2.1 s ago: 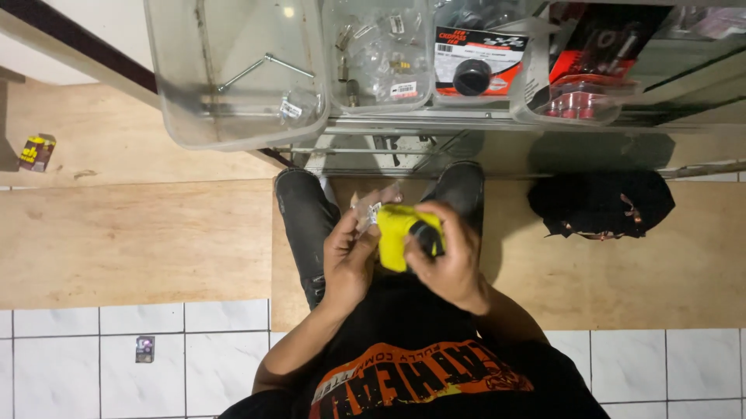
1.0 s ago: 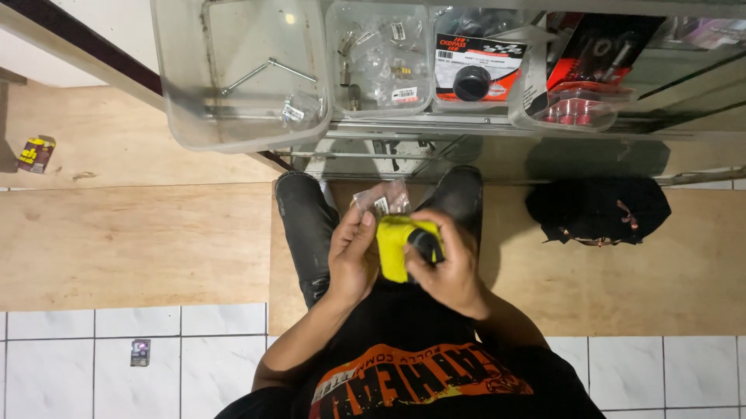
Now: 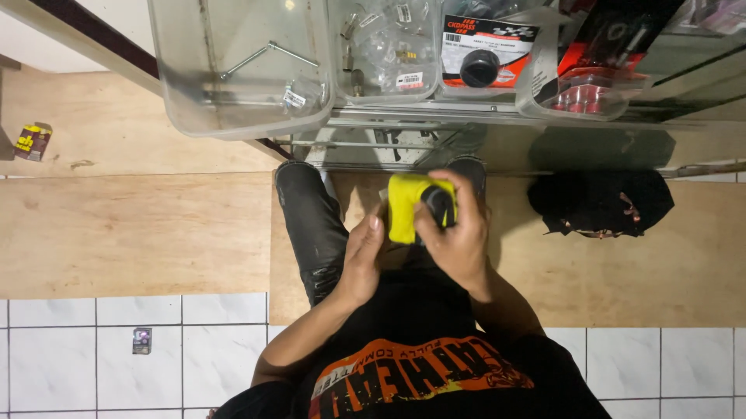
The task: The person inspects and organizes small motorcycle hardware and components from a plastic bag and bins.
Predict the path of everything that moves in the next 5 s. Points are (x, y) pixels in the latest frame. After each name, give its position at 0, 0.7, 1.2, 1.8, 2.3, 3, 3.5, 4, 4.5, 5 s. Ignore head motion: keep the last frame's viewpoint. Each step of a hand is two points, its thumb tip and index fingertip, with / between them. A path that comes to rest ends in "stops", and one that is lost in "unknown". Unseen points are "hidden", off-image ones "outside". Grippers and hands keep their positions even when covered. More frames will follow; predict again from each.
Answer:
yellow and black cleaning cloth: (417, 208) (418, 226) (433, 209) (434, 259) (429, 270) (416, 219) (419, 211) (402, 228) (409, 221) (400, 238)
small clear bag of hardware: (382, 201) (386, 199) (394, 213) (417, 224) (407, 239) (378, 212) (382, 213) (386, 196) (371, 205) (373, 200)
left hand: (373, 216)/(401, 200) (380, 209)/(396, 185) (397, 218)/(412, 200) (399, 235)/(374, 183) (375, 235)/(353, 168) (369, 214)/(376, 193) (368, 217)/(387, 193) (369, 225)/(391, 196) (368, 225)/(368, 189) (377, 224)/(375, 188)
right hand: (417, 206)/(431, 176) (419, 227)/(432, 198) (439, 207)/(455, 179) (444, 257)/(424, 189) (440, 263)/(428, 242) (427, 216)/(440, 178) (419, 212)/(429, 180) (415, 216)/(429, 188) (411, 221)/(422, 193) (412, 226)/(424, 199)

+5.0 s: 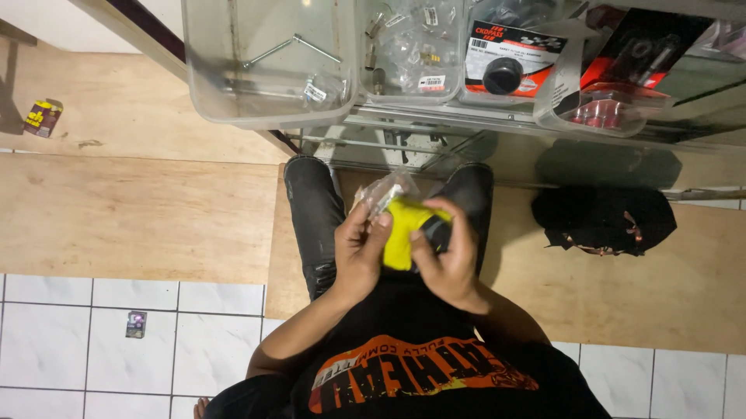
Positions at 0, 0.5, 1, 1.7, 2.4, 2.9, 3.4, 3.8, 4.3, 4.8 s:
yellow and black cleaning cloth: (411, 234) (414, 228) (423, 217) (424, 211) (434, 198) (439, 200) (440, 198) (419, 185) (408, 177) (392, 194)
small clear bag of hardware: (388, 194) (385, 191) (354, 47) hidden hidden hidden hidden hidden hidden hidden
small clear bag with barcode label: (321, 91) (321, 91) (321, 91) (321, 91) (321, 91) (311, 26) outside (353, 153) (385, 163) (395, 163)
left hand: (391, 218)/(391, 182) (374, 205)/(387, 187) (342, 45)/(340, 6) outside (292, 74)/(291, 7) (292, 22)/(285, 21) outside (345, 153)/(343, 143) (361, 182)/(376, 150) (370, 187)/(376, 152)
right hand: (424, 223)/(439, 196) (420, 221)/(428, 193) (429, 211)/(429, 199) (428, 205)/(429, 194) (440, 193)/(436, 185) (446, 195)/(444, 185) (448, 191)/(446, 180) (429, 177)/(439, 151) (407, 180)/(421, 154) (401, 188)/(417, 163)

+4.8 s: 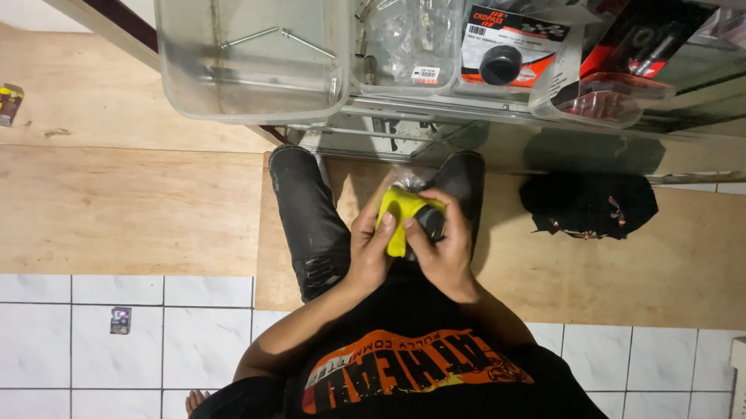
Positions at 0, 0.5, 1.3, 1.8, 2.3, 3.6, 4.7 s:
yellow and black cleaning cloth: (409, 220) (430, 194) (406, 219) (432, 207) (402, 252) (422, 208) (419, 220)
small clear bag with barcode label: (407, 183) (405, 178) (402, 177) (390, 194) (385, 189) (383, 191) (390, 194)
left hand: (391, 217)/(393, 178) (380, 214)/(402, 187) (361, 206)/(395, 212) (384, 208)/(392, 190) (374, 199)/(382, 184) (383, 207)/(395, 187) (381, 210)/(399, 193)
right hand: (418, 214)/(434, 190) (437, 193)/(454, 174) (407, 217)/(423, 190) (438, 201)/(459, 179) (404, 248)/(403, 219) (419, 207)/(433, 182) (418, 219)/(427, 192)

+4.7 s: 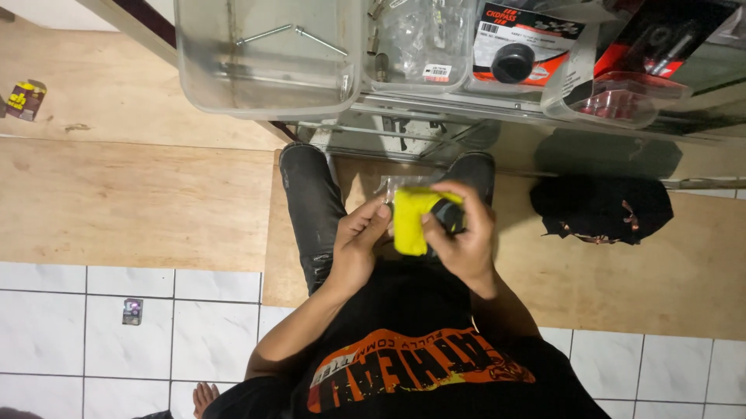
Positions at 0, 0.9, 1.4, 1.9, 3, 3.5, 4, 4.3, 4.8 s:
yellow and black cleaning cloth: (423, 219) (449, 201) (415, 227) (437, 204) (433, 218) (424, 240) (416, 230) (445, 199) (448, 194)
left hand: (386, 208)/(404, 191) (386, 207)/(404, 190) (383, 204)/(400, 184) (397, 216)/(407, 188) (376, 202)/(392, 176) (372, 200)/(382, 171) (379, 203)/(398, 182) (365, 197)/(380, 178) (380, 205)/(392, 187)
right hand: (422, 217)/(432, 191) (453, 191)/(472, 166) (422, 216)/(432, 188) (432, 206)/(440, 180) (436, 212)/(446, 186) (426, 232)/(431, 204) (419, 223)/(426, 195) (445, 201)/(458, 178) (452, 188)/(469, 162)

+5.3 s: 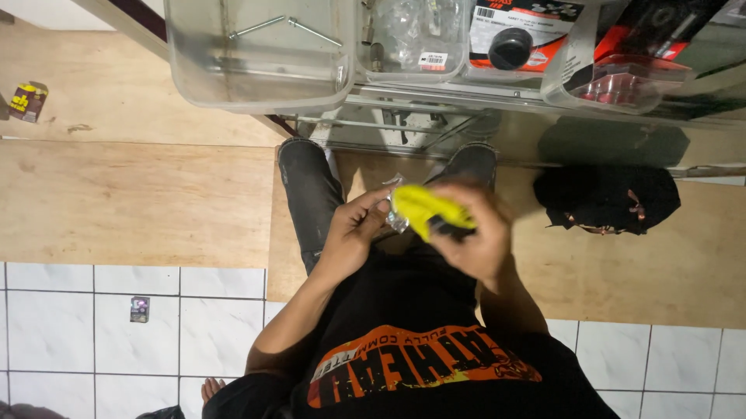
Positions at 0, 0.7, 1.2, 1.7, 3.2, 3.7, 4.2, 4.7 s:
yellow and black cleaning cloth: (430, 213) (463, 187) (468, 194) (461, 195) (478, 189) (438, 220) (474, 177) (450, 196)
small clear bag with barcode label: (394, 209) (391, 199) outside hidden hidden hidden hidden hidden
long silver bolt: (256, 27) (256, 27) (256, 27) (256, 27) (384, 188) (424, 199) (425, 212) (431, 223)
left hand: (385, 210)/(398, 187) (374, 205)/(387, 189) outside outside (380, 212)/(387, 204) (412, 229)/(419, 227) (413, 230)/(422, 228) (421, 234)/(427, 232)
right hand: (438, 211)/(448, 178) (463, 189)/(473, 164) (472, 191)/(482, 178) (464, 193)/(473, 184) (480, 198)/(493, 181) (432, 240)/(434, 229) (467, 185)/(485, 166) (445, 210)/(458, 169)

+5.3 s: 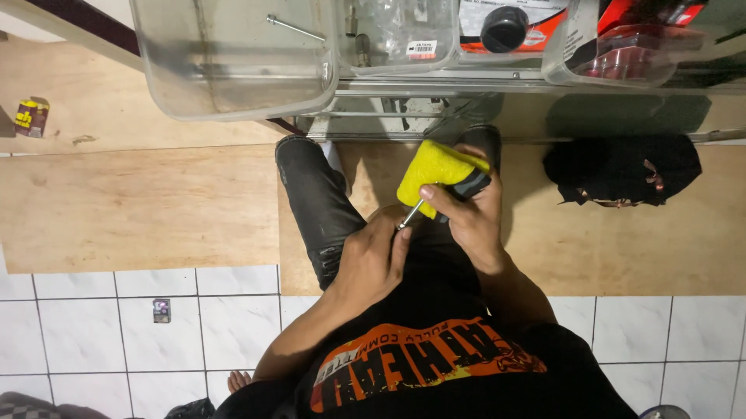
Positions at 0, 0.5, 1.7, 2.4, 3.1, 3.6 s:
yellow and black cleaning cloth: (441, 178) (421, 200) (429, 217) (435, 209) (425, 203) (421, 222)
long silver bolt: (410, 214) (398, 211) (400, 210) (403, 231) (388, 218) hidden
left hand: (405, 228)/(404, 219) (393, 225)/(397, 231) (378, 231)/(379, 254) (376, 249)/(366, 255) (397, 218)/(394, 218) (398, 235)/(406, 219)
right hand: (427, 189)/(448, 153) (404, 222)/(421, 210) (429, 240)/(432, 221) (431, 225)/(439, 181) (417, 203)/(418, 178) (408, 247)/(420, 234)

